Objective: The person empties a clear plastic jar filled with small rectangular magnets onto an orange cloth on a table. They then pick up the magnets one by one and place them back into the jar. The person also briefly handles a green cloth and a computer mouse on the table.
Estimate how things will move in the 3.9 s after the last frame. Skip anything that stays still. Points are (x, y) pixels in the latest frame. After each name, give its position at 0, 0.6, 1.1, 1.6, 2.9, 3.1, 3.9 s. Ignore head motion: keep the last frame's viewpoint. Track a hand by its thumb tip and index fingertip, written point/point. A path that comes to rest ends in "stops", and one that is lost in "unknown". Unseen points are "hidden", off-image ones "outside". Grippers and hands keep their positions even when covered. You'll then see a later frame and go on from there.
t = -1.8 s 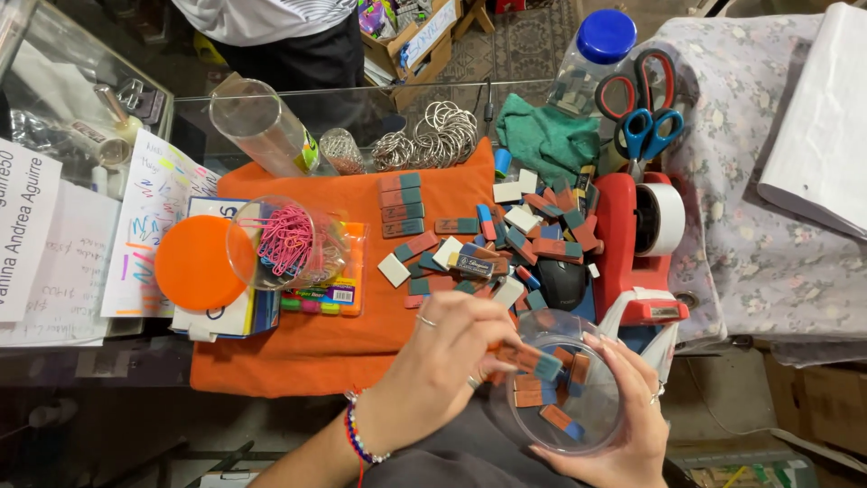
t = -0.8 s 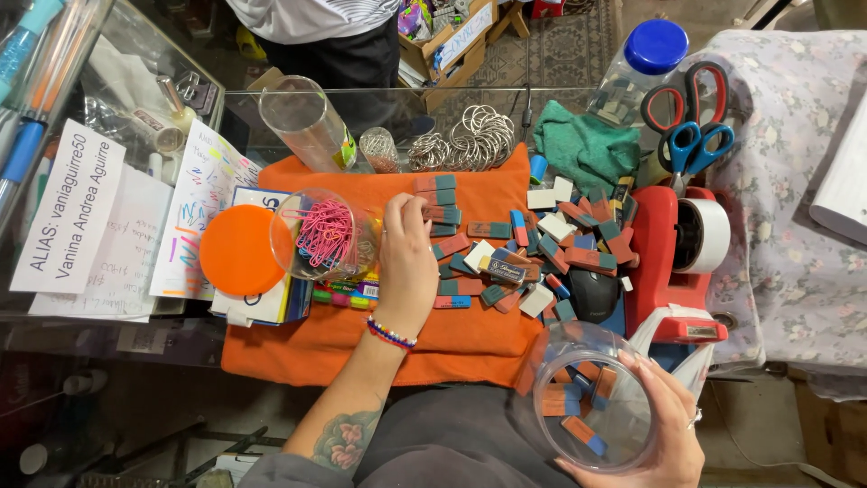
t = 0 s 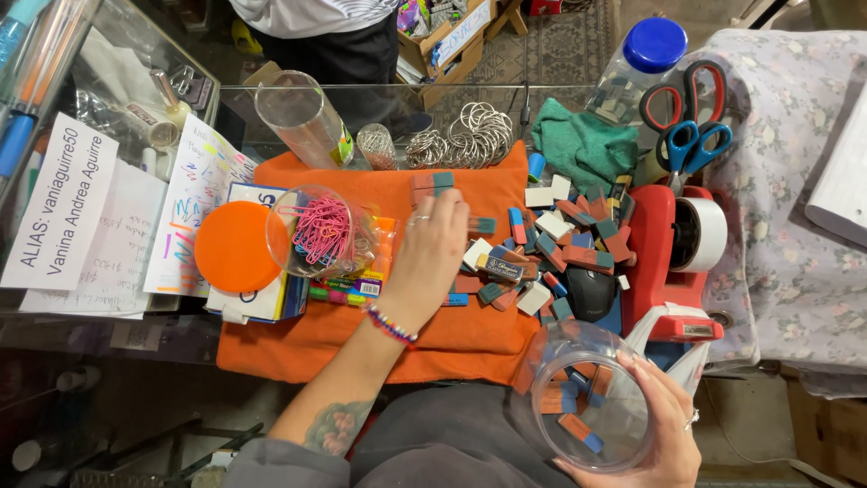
eraser in black sleeve: (501, 267) (501, 267) (516, 261) (492, 229) (481, 227) stops
left hand: (450, 230)/(463, 216) (437, 245)/(445, 228) (501, 266)/(508, 250) (470, 228)/(476, 222) (506, 291)/(509, 257) (506, 262)/(497, 249) (499, 285)/(501, 267)
right hand: (545, 449)/(635, 367) (545, 444)/(634, 368) (549, 446)/(639, 368) (548, 446)/(634, 365) (562, 447)/(659, 374) (561, 448)/(658, 373) (560, 446)/(651, 370)

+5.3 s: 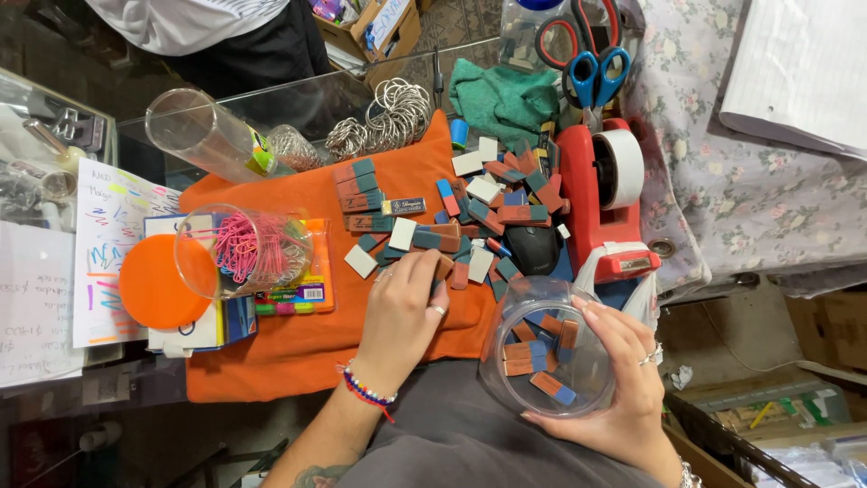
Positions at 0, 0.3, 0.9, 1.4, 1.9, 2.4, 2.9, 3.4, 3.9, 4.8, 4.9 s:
red and teal eraser: (442, 268) (534, 349) (543, 362) hidden hidden hidden hidden hidden hidden hidden hidden
red and blue eraser: (436, 240) (436, 240) (449, 246) (444, 234) (535, 324) (540, 349) (543, 356) hidden hidden hidden hidden
red and teal eraser: hidden hidden hidden hidden hidden (442, 255) (523, 325) (552, 365) (557, 364) stops
left hand: (437, 288)/(440, 258) (517, 361)/(520, 321) (437, 256)/(432, 232) (438, 256)/(433, 234) (496, 313)/(505, 289) (447, 270)/(440, 248) (497, 325)/(488, 297) (426, 250)/(423, 240) (454, 233)/(445, 234) (451, 244)/(479, 209) (452, 228)/(475, 208)

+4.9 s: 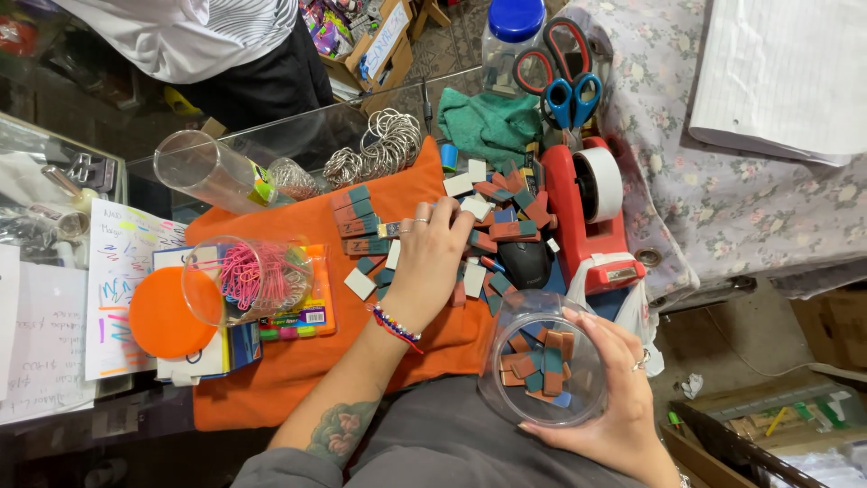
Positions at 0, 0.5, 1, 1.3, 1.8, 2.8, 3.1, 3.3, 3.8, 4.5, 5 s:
red and blue eraser: hidden hidden hidden (498, 204) (468, 238) (529, 358) (531, 362) (533, 360) (532, 358) hidden hidden
red and teal eraser: hidden hidden hidden hidden hidden (486, 193) (501, 183) (509, 178) (517, 214) (518, 394) (523, 389)
red and teal eraser: hidden hidden hidden hidden hidden hidden hidden hidden hidden (534, 206) (546, 293)
left hand: (444, 245)/(465, 225) (507, 254)/(496, 228) (466, 219)/(487, 210) (473, 215)/(488, 207) (477, 253)/(476, 232) (494, 252)/(489, 212) (486, 200)/(502, 191) (487, 195)/(490, 179) (532, 226)/(493, 153) (544, 229)/(517, 188) (557, 332)/(545, 260)

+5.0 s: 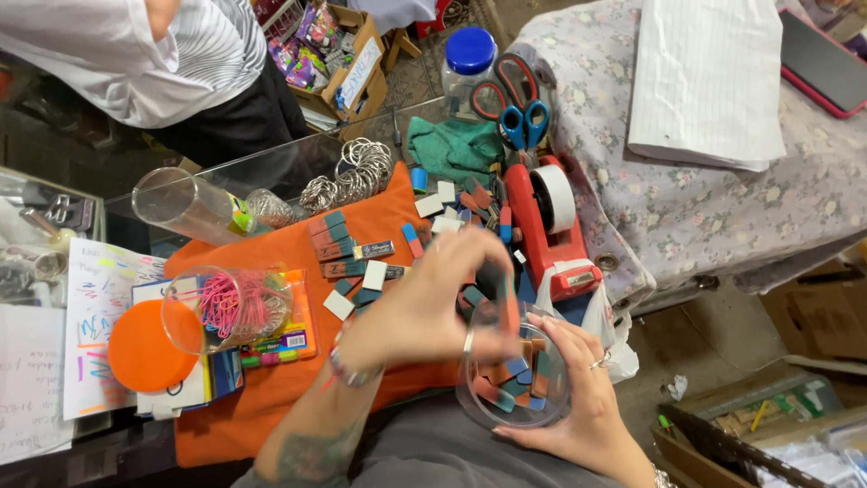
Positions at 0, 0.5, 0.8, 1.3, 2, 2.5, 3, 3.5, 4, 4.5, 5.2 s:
green cloth: (454, 149) (454, 149) (454, 149) (454, 149) (454, 149) (454, 149) (473, 146) (457, 148) (466, 145) (471, 148) (448, 140)
red and teal eraser: hidden hidden hidden hidden (479, 229) (489, 390) (493, 393) (493, 387) (491, 388) hidden hidden
left hand: (519, 336)/(504, 270) (488, 209)/(468, 185) (483, 201)/(468, 176) (493, 252)/(493, 232) (463, 223)/(451, 218) (463, 177)/(451, 172) (456, 173)/(451, 137) (458, 183)/(451, 200) (447, 175)/(461, 167) (442, 162)/(451, 177) (444, 169)/(480, 142)

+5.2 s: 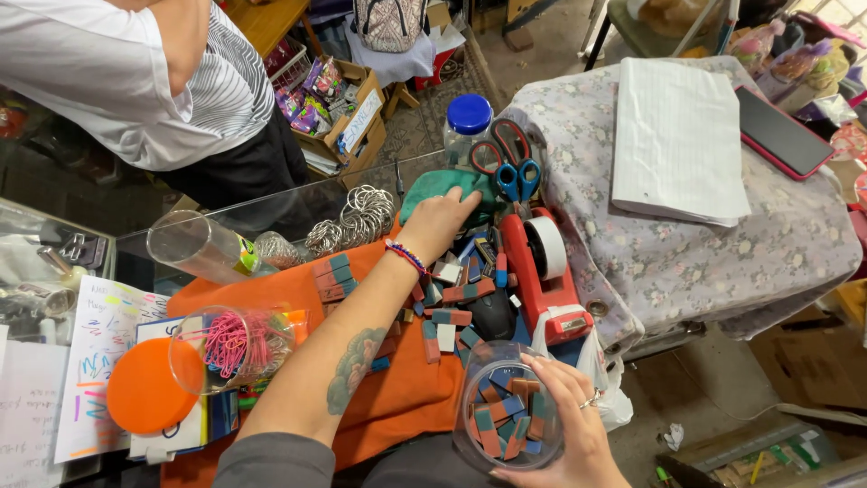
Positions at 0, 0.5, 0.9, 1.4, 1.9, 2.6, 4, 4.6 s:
green cloth: (444, 191) (458, 200) (439, 202) (442, 201) (442, 201) (461, 197) (454, 200) (457, 192)
red and teal eraser: hidden hidden hidden (482, 233) (489, 250) hidden hidden hidden
left hand: (440, 216)/(474, 192) (438, 213)/(473, 198) (468, 209)/(469, 213) (484, 230)/(484, 216) (474, 247)/(475, 234) (451, 206)/(447, 212) (443, 214)/(460, 203) (435, 210)/(450, 208)

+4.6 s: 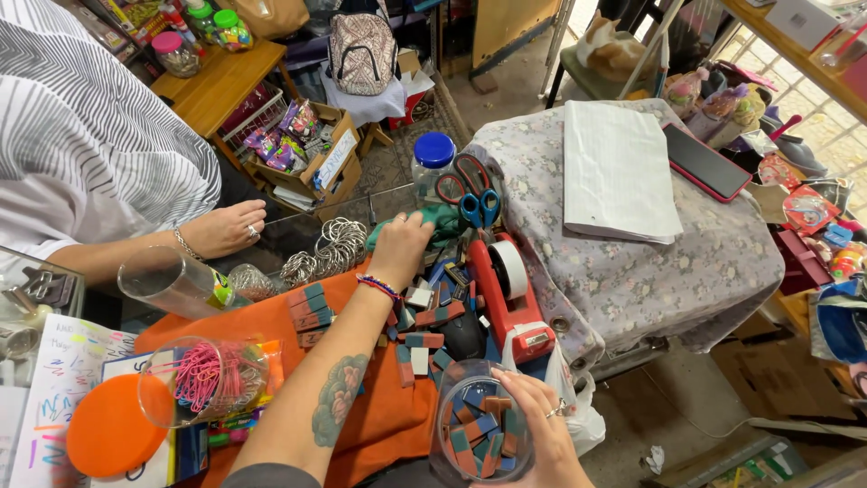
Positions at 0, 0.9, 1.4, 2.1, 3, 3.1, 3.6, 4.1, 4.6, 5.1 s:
green cloth: (428, 222) (417, 226) (424, 230) (424, 229) (441, 230) (443, 229) (444, 229) (439, 234) (440, 238) (434, 220)
left hand: (407, 240)/(422, 237) (417, 242)/(429, 228) (426, 242)/(439, 212) (439, 244)/(415, 209) (415, 233)/(423, 235) (413, 233)/(423, 235) (413, 233)/(423, 236) (406, 233)/(417, 229) (401, 245)/(427, 243) (405, 231)/(415, 212)
right hand: (469, 480)/(501, 375) (469, 472)/(499, 370) (504, 438)/(504, 370) (472, 476)/(505, 374) (471, 486)/(507, 379) stops

